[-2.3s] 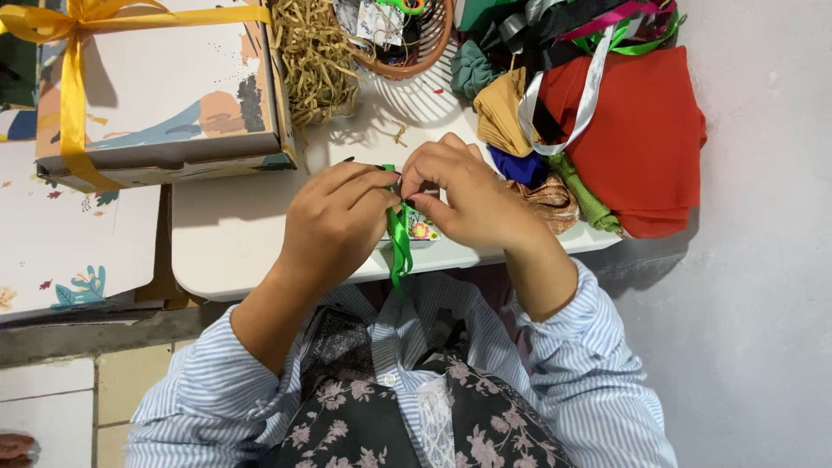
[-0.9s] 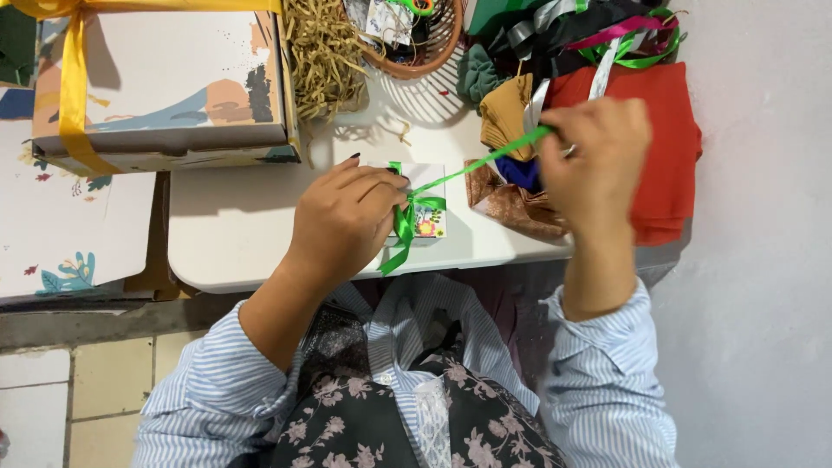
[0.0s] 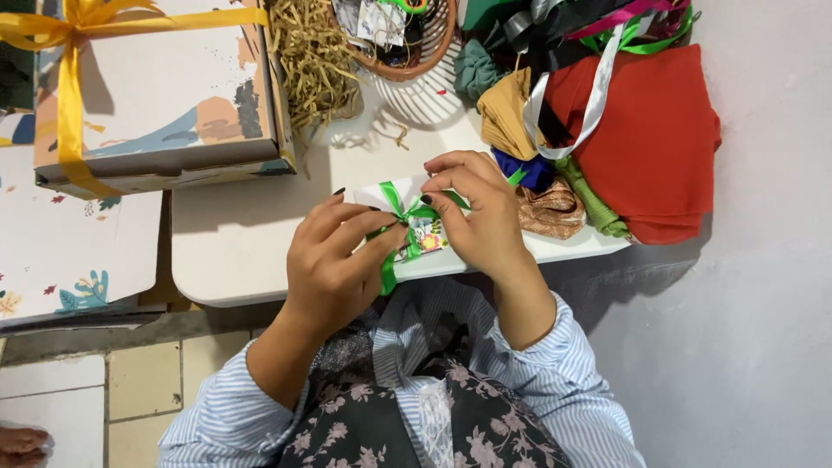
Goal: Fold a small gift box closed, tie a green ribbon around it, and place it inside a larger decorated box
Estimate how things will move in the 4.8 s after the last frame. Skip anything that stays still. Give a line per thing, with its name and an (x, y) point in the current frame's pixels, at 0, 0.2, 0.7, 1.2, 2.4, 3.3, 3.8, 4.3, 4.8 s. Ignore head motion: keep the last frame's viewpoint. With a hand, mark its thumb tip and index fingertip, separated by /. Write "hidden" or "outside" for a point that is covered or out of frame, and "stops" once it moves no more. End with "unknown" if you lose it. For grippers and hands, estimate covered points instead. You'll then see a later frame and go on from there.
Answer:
small white floral gift box: (406, 221) (405, 227) (401, 226) (400, 224) (395, 188) (397, 165) (401, 176) (399, 187) (399, 200)
green satin ribbon: (404, 218) (405, 225) (404, 225) (403, 223) (396, 185) (396, 166) (400, 176) (399, 185) (399, 196)
left hand: (389, 235)/(404, 234) (387, 241)/(389, 245) (403, 259)/(388, 254) (393, 260)/(376, 256) (367, 205)/(376, 202) (348, 168)/(379, 182) (387, 187)/(362, 182) (367, 204)/(371, 183) (390, 201)/(380, 201)
right hand: (426, 189)/(426, 191) (434, 188)/(434, 199) (439, 185)/(432, 197) (459, 198)/(443, 203) (421, 179)/(408, 186) (432, 162)/(404, 172) (433, 163)/(410, 175) (433, 162)/(415, 181) (434, 162)/(415, 188)

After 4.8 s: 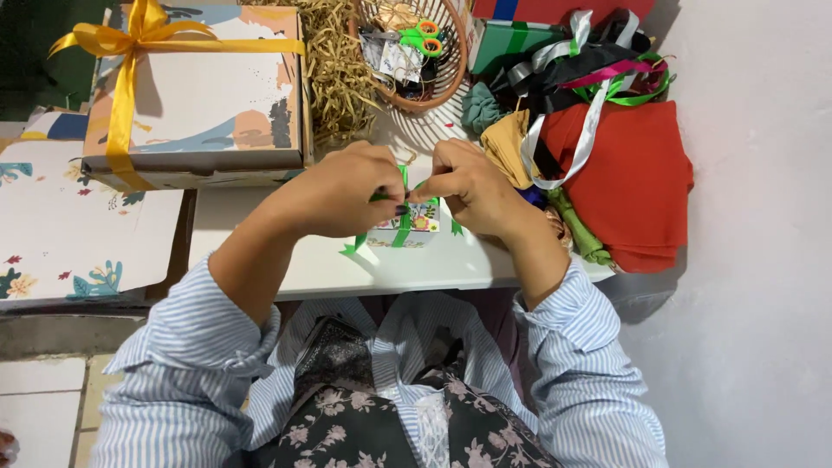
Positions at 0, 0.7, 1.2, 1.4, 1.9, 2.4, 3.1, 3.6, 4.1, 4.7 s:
small white floral gift box: (404, 211) (399, 208) (400, 212) (401, 214) (399, 215) (398, 213) (394, 233) stops
green satin ribbon: (404, 207) (399, 203) (402, 203) (401, 203) (400, 204) (402, 206) (402, 216) (402, 227) (396, 231) (397, 231)
left hand: (396, 210)/(387, 210) (364, 219)/(355, 207) (399, 210)/(399, 204) (395, 205)/(394, 200) (387, 193)/(383, 198) (392, 198)/(387, 200) (396, 225)/(395, 220) (393, 238)/(396, 227) (398, 231)/(395, 224) (397, 230)/(398, 219)
right hand: (438, 180)/(419, 201) (436, 180)/(412, 204) (436, 181)/(417, 203) (436, 184)/(418, 205) (429, 182)/(420, 199) (449, 200)/(446, 196) (412, 220)/(407, 214) (419, 232)/(427, 213) (403, 235)/(405, 233) (400, 220)/(401, 216)

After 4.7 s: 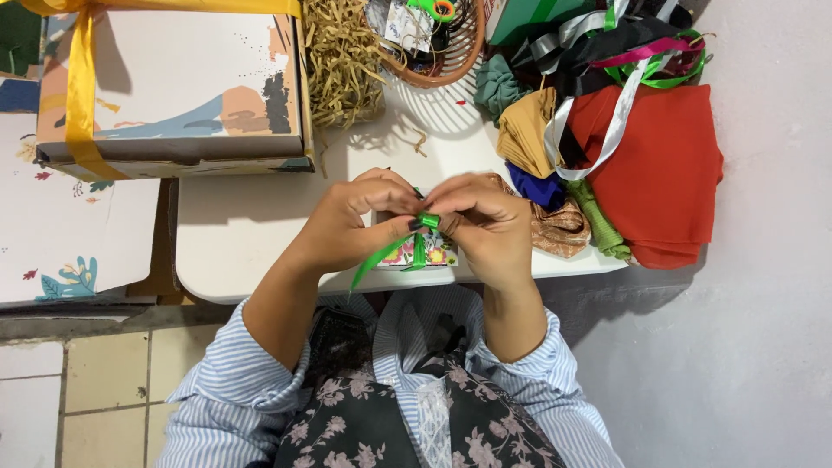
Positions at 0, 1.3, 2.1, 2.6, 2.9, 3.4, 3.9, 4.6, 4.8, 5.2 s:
small white floral gift box: (416, 234) (410, 236) (420, 216) (419, 230) (421, 230) (427, 224) (423, 221) (419, 220) stops
green satin ribbon: (421, 225) (413, 230) (422, 232) (415, 226) (419, 219) (421, 209) stops
left hand: (420, 223)/(421, 211) (414, 219)/(401, 210) (415, 209)/(413, 209) (411, 202)/(412, 201) (410, 201)/(410, 199) (409, 201)/(403, 204) (409, 210)/(404, 212) (414, 211)/(408, 219) (412, 218)/(403, 222) (402, 209)/(408, 198)
right hand: (426, 213)/(428, 210) (433, 215)/(422, 207) (453, 212)/(433, 212) (441, 201)/(419, 188) (439, 189)/(423, 196) (436, 188)/(421, 161) (430, 187)/(430, 160) (427, 197)/(434, 167) (427, 195)/(430, 164) (427, 204)/(422, 173)

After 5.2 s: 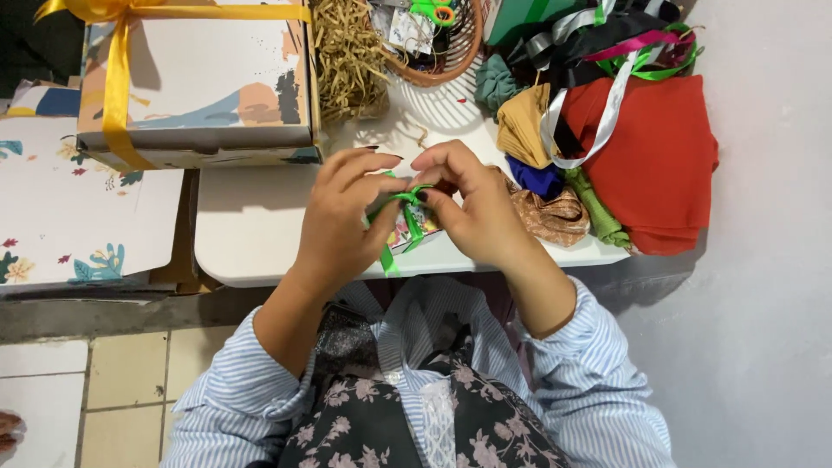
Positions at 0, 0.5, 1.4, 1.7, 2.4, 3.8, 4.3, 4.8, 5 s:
small white floral gift box: (411, 213) (400, 214) (408, 205) (402, 208) (400, 217) (395, 221) (404, 218) stops
green satin ribbon: (410, 199) (399, 206) (409, 201) (403, 200) (404, 197) (392, 203) (396, 211) stops
left hand: (398, 200)/(402, 188) (338, 215)/(329, 179) (367, 191)/(357, 203) (347, 207)/(338, 205) (390, 196)/(389, 186) (392, 188)/(395, 179) (397, 198)/(402, 204) (399, 185)/(400, 200) (405, 181)/(397, 200)
right hand: (421, 195)/(415, 164) (473, 183)/(467, 165) (465, 192)/(464, 200) (474, 191)/(475, 194) (424, 186)/(423, 175) (405, 196)/(406, 178) (412, 193)/(419, 171) (425, 178)/(411, 166) (408, 191)/(402, 181)

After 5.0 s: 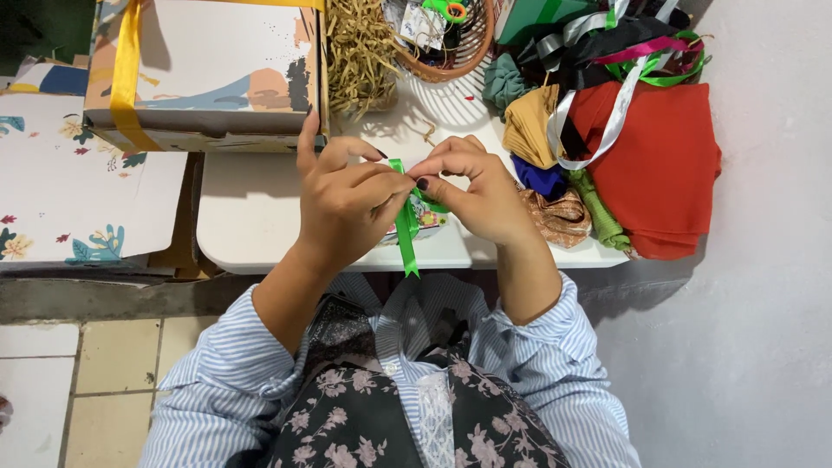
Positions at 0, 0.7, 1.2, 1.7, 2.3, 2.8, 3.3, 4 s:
green satin ribbon: (408, 200) (411, 192) (412, 192) (413, 192) (415, 183) stops
left hand: (414, 171)/(406, 189) (406, 179)/(403, 185) (404, 173)/(402, 190) (401, 168)/(398, 188) (385, 197)/(375, 205) (370, 203)/(361, 213) (370, 203)/(358, 214) (349, 257)/(340, 154)
right hand: (416, 181)/(411, 171) (418, 177)/(420, 157) (419, 186)/(422, 166) (419, 184)/(408, 174) (448, 163)/(446, 162) (459, 167)/(456, 164) (464, 173)/(463, 173) (474, 206)/(490, 159)

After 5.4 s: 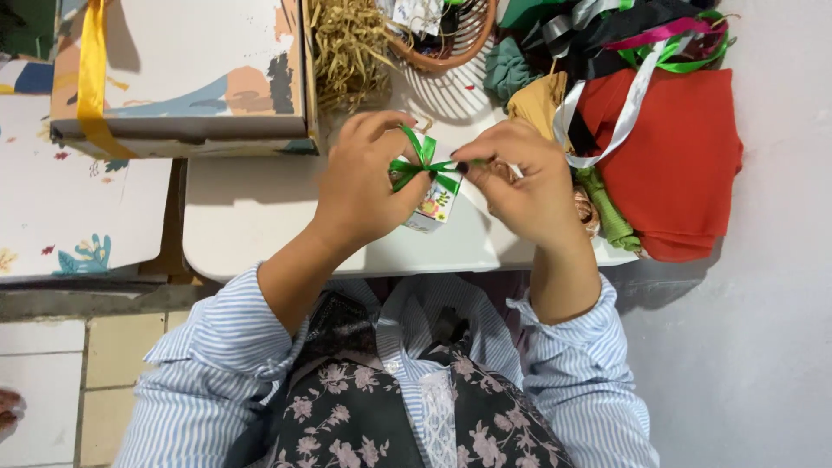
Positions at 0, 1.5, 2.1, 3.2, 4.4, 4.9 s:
small white floral gift box: (426, 190) (427, 149) (425, 152) (429, 148) (427, 149) (422, 154)
green satin ribbon: (426, 168) (429, 139) (428, 138) (432, 139) (433, 139) (421, 133)
left hand: (423, 177)/(411, 166) (427, 145)/(426, 140) (422, 146)/(424, 142) (426, 143)/(429, 140) (426, 138)/(429, 143) (420, 129)/(428, 144)
right hand: (452, 164)/(456, 156) (441, 115)/(437, 111) (437, 107)/(437, 107) (443, 103)/(438, 102) (486, 68)/(468, 72) (422, 111)/(424, 107)

